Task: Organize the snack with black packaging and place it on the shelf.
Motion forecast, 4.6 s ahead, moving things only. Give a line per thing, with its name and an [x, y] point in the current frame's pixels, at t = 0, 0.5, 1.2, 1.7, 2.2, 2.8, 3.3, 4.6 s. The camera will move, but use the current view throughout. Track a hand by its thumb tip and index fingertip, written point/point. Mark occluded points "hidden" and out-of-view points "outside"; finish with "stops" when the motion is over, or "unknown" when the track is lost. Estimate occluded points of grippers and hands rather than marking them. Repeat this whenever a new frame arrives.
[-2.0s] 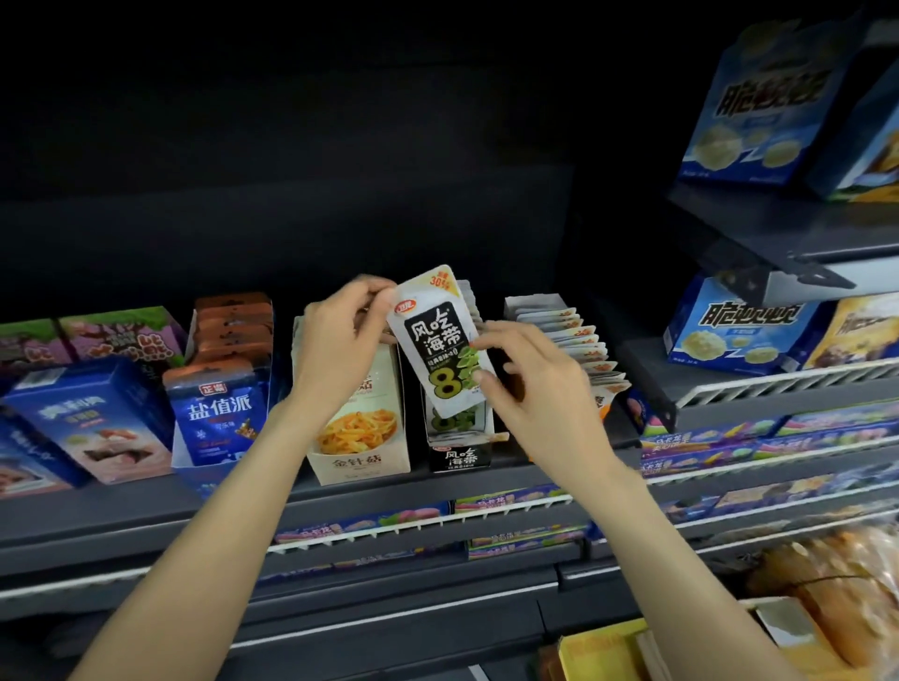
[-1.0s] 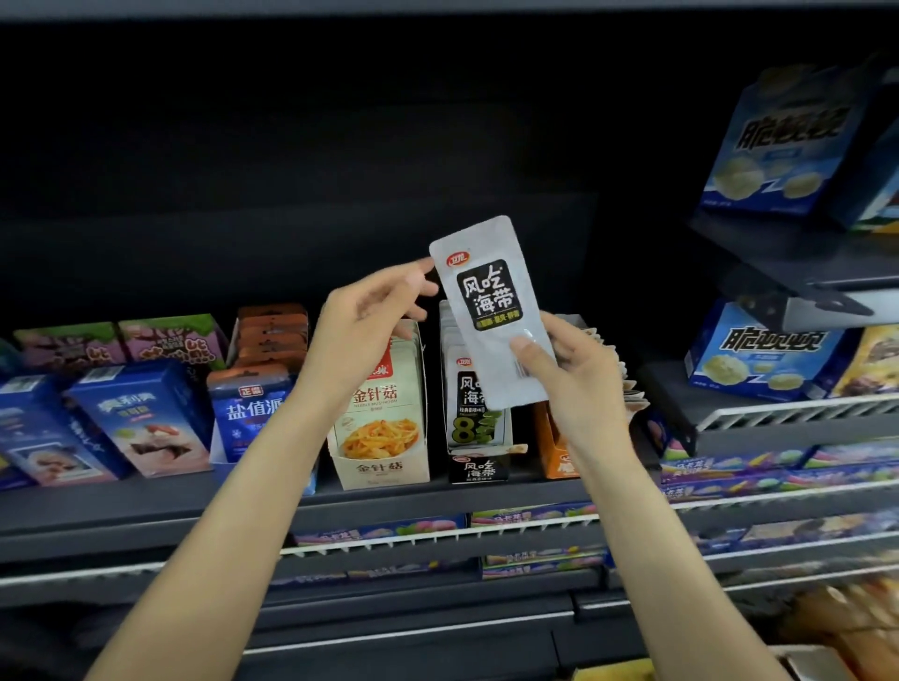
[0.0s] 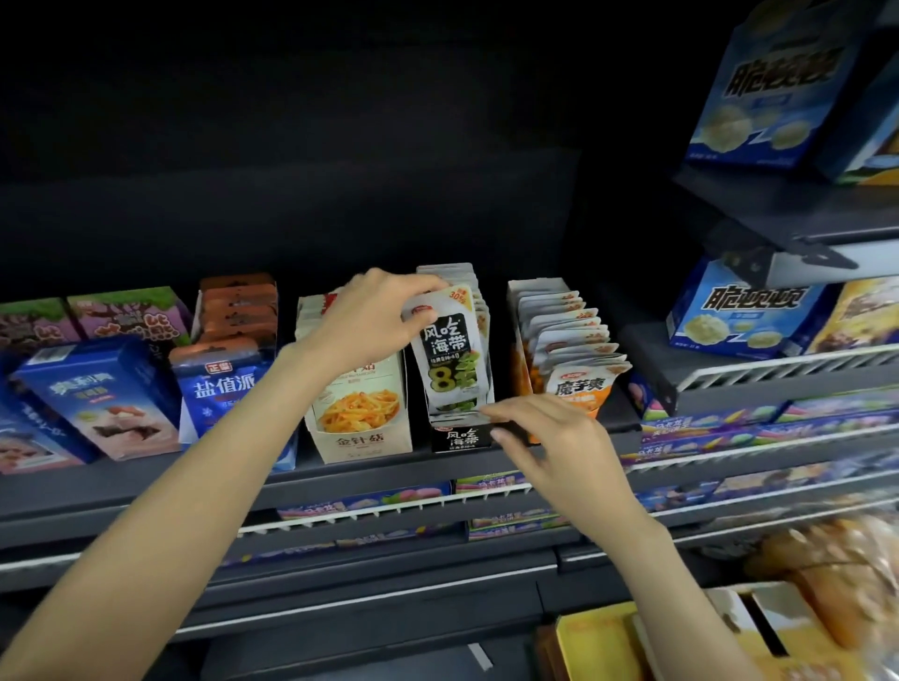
black-and-white kelp snack packet: hidden hidden [457, 385] [458, 411] [462, 408] [463, 406] [467, 378] [520, 285]
left hand: [435, 306]/[450, 277] [452, 346]/[462, 309] [442, 356]/[458, 341] [455, 391]/[469, 376] [440, 416]/[467, 390] [449, 400]/[466, 394] [451, 358]/[444, 375] [443, 337]/[453, 306]
right hand: [498, 425]/[484, 409] [501, 413]/[485, 407] [501, 416]/[486, 410] [511, 407]/[491, 401] [519, 398]/[499, 391] [521, 412]/[505, 395] [510, 412]/[499, 394] [554, 298]/[550, 268]

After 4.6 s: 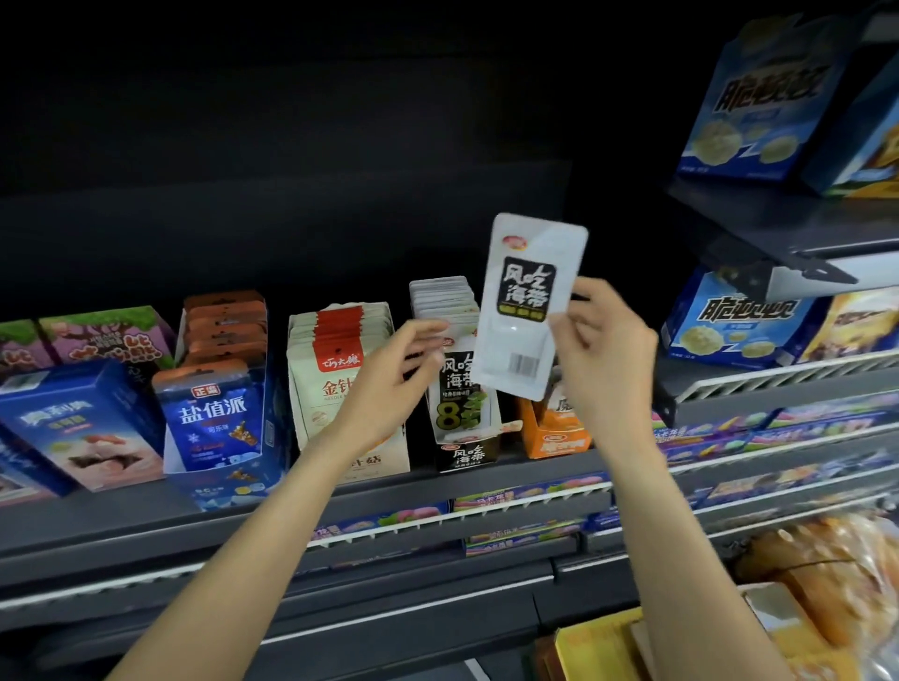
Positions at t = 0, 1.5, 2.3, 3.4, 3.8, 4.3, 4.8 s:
black-and-white kelp snack packet: [527, 305] [499, 313] [461, 381] [471, 416] stops
black-and-white kelp snack packet: [478, 433] [478, 433] [478, 433] [407, 338] [404, 340] [441, 367] [459, 357]
left hand: [442, 354]/[451, 322] [458, 352]/[454, 322] [423, 363]/[424, 340] [363, 322]/[362, 317] [358, 316]/[355, 295] [385, 335]/[397, 281] [430, 332]/[414, 285]
right hand: [556, 314]/[551, 284] [515, 268]/[526, 235] [456, 343]/[464, 294] [479, 337]/[459, 339] [411, 414]/[419, 363] [475, 399]/[466, 354] [492, 394]/[488, 349]

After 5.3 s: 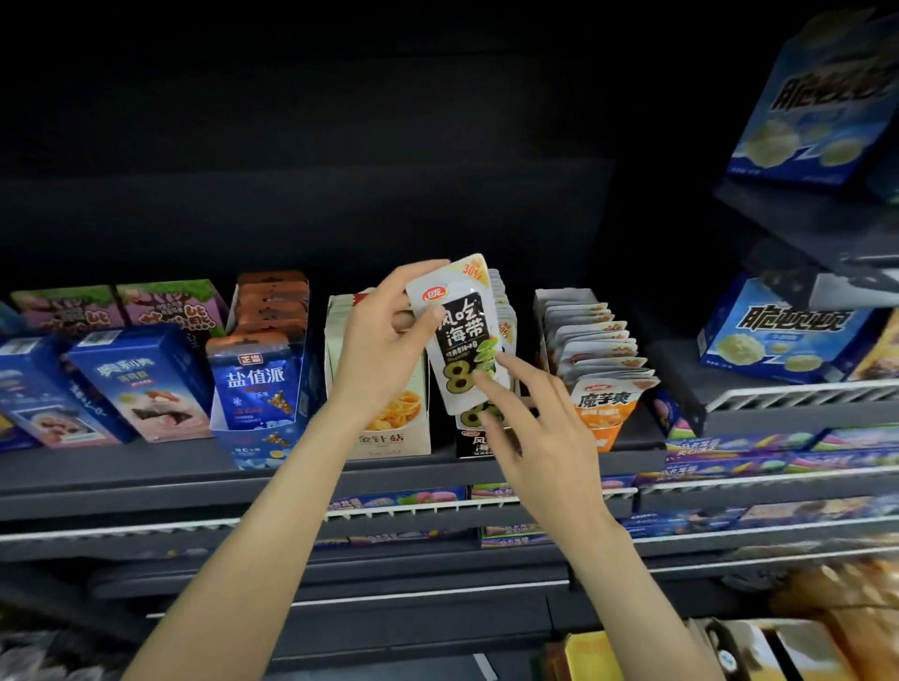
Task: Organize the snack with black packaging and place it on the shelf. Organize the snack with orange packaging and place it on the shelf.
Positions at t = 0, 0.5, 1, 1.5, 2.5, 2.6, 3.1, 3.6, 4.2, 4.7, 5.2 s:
black-and-white kelp snack packet: [462, 334] [484, 368] [481, 382] stops
orange konjac snack packet: hidden hidden hidden hidden [562, 299] [563, 297] [576, 248] [555, 280] [500, 316] [552, 267] [587, 266]
left hand: [442, 304]/[451, 261] [476, 338]/[488, 305] [482, 373]/[485, 313] [532, 312]/[536, 279] [527, 336]/[549, 313] [528, 319]/[546, 292] [542, 280]/[538, 263] [492, 315]/[494, 303] [439, 352]/[455, 343] [478, 283]/[482, 259] [554, 317]/[549, 310]
right hand: [490, 404]/[482, 371] [510, 449]/[503, 416] [502, 447]/[493, 430] [607, 276]/[582, 264] [589, 301]/[581, 302] [587, 289]/[583, 289] [651, 189]/[653, 187] [628, 241]/[609, 249] [589, 296]/[583, 266] [614, 248]/[626, 234] [646, 245]/[628, 226]

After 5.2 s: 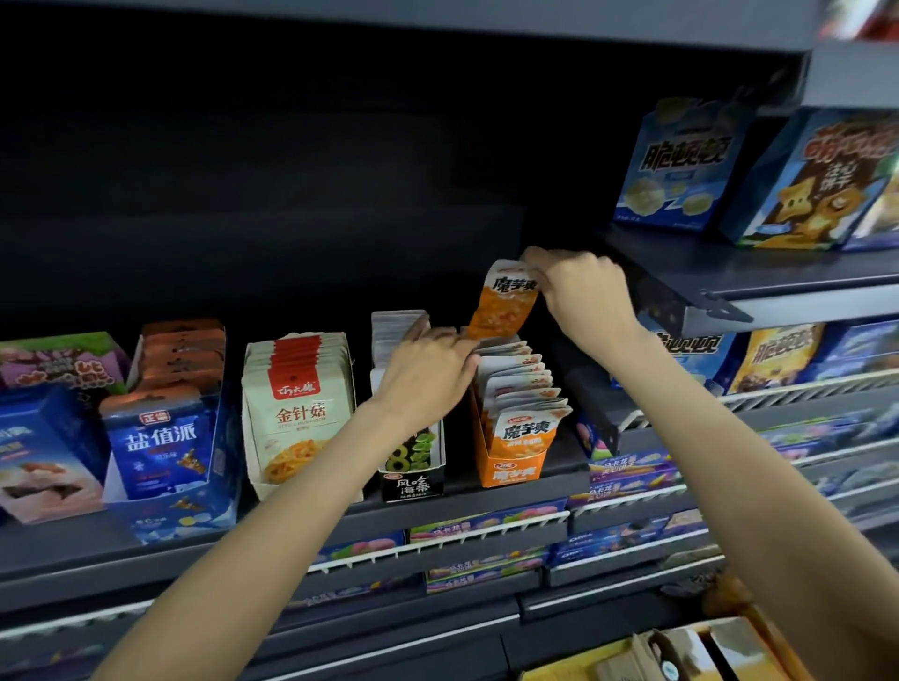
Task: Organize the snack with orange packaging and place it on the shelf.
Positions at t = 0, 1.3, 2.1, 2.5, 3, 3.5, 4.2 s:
orange konjac snack packet: [503, 303] [493, 323] [487, 320] [491, 314] [484, 311] stops
orange konjac snack packet: hidden hidden hidden hidden hidden [494, 332] [496, 288]
left hand: [475, 353]/[472, 345] [466, 347]/[478, 339] [454, 354]/[481, 338] [455, 340]/[476, 326] [475, 342]/[482, 312] [485, 340]/[476, 304] [462, 314]/[447, 311]
right hand: [552, 283]/[535, 267] [495, 324]/[490, 323] [488, 321]/[498, 283] [499, 328]/[499, 322] [501, 323]/[493, 325] [498, 305]/[494, 304] [547, 244]/[546, 245]

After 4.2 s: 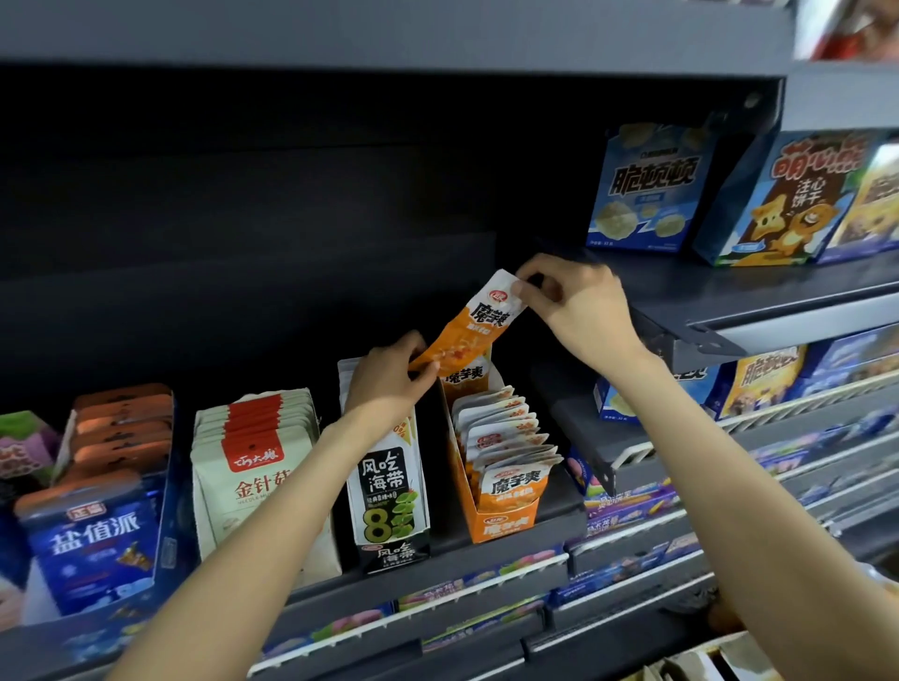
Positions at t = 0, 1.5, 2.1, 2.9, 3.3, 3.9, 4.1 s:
orange konjac snack packet: [471, 327] [502, 335] [471, 353] [468, 369] [467, 363] [471, 371] [471, 371]
left hand: [436, 356]/[420, 353] [429, 355]/[433, 348] [460, 396]/[464, 386] [457, 394]/[461, 385] [457, 392]/[461, 382] [459, 384]/[460, 372] [452, 361]/[451, 355]
right hand: [521, 279]/[520, 280] [535, 280]/[527, 256] [468, 320]/[459, 321] [466, 357]/[465, 330] [465, 342]/[470, 332] [481, 357]/[482, 353] [475, 362]/[473, 365]

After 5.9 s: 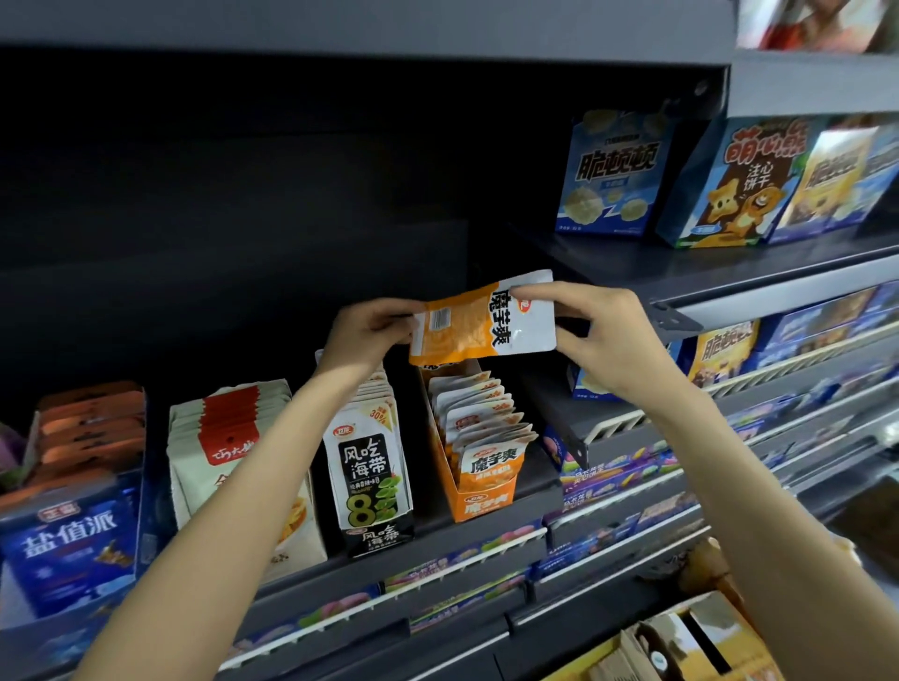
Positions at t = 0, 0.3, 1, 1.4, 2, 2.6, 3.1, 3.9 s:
orange konjac snack packet: [449, 369] [449, 369] [423, 336] hidden hidden hidden hidden hidden
orange konjac snack packet: [482, 320] [491, 298] [453, 334] [444, 349] [443, 361] [445, 360] [444, 371] [450, 372]
left hand: [410, 319]/[425, 298] [415, 347]/[424, 334] [414, 330]/[419, 324] [420, 332]/[419, 326] [437, 347]/[431, 330] [424, 351]/[434, 343] [419, 359]/[432, 357] [427, 356]/[437, 351]
right hand: [539, 319]/[518, 286] [526, 276]/[540, 277] [455, 304]/[457, 298] [449, 332]/[451, 330] [444, 363]/[453, 315] [472, 362]/[457, 365] [471, 384]/[462, 381] [495, 380]/[464, 396]

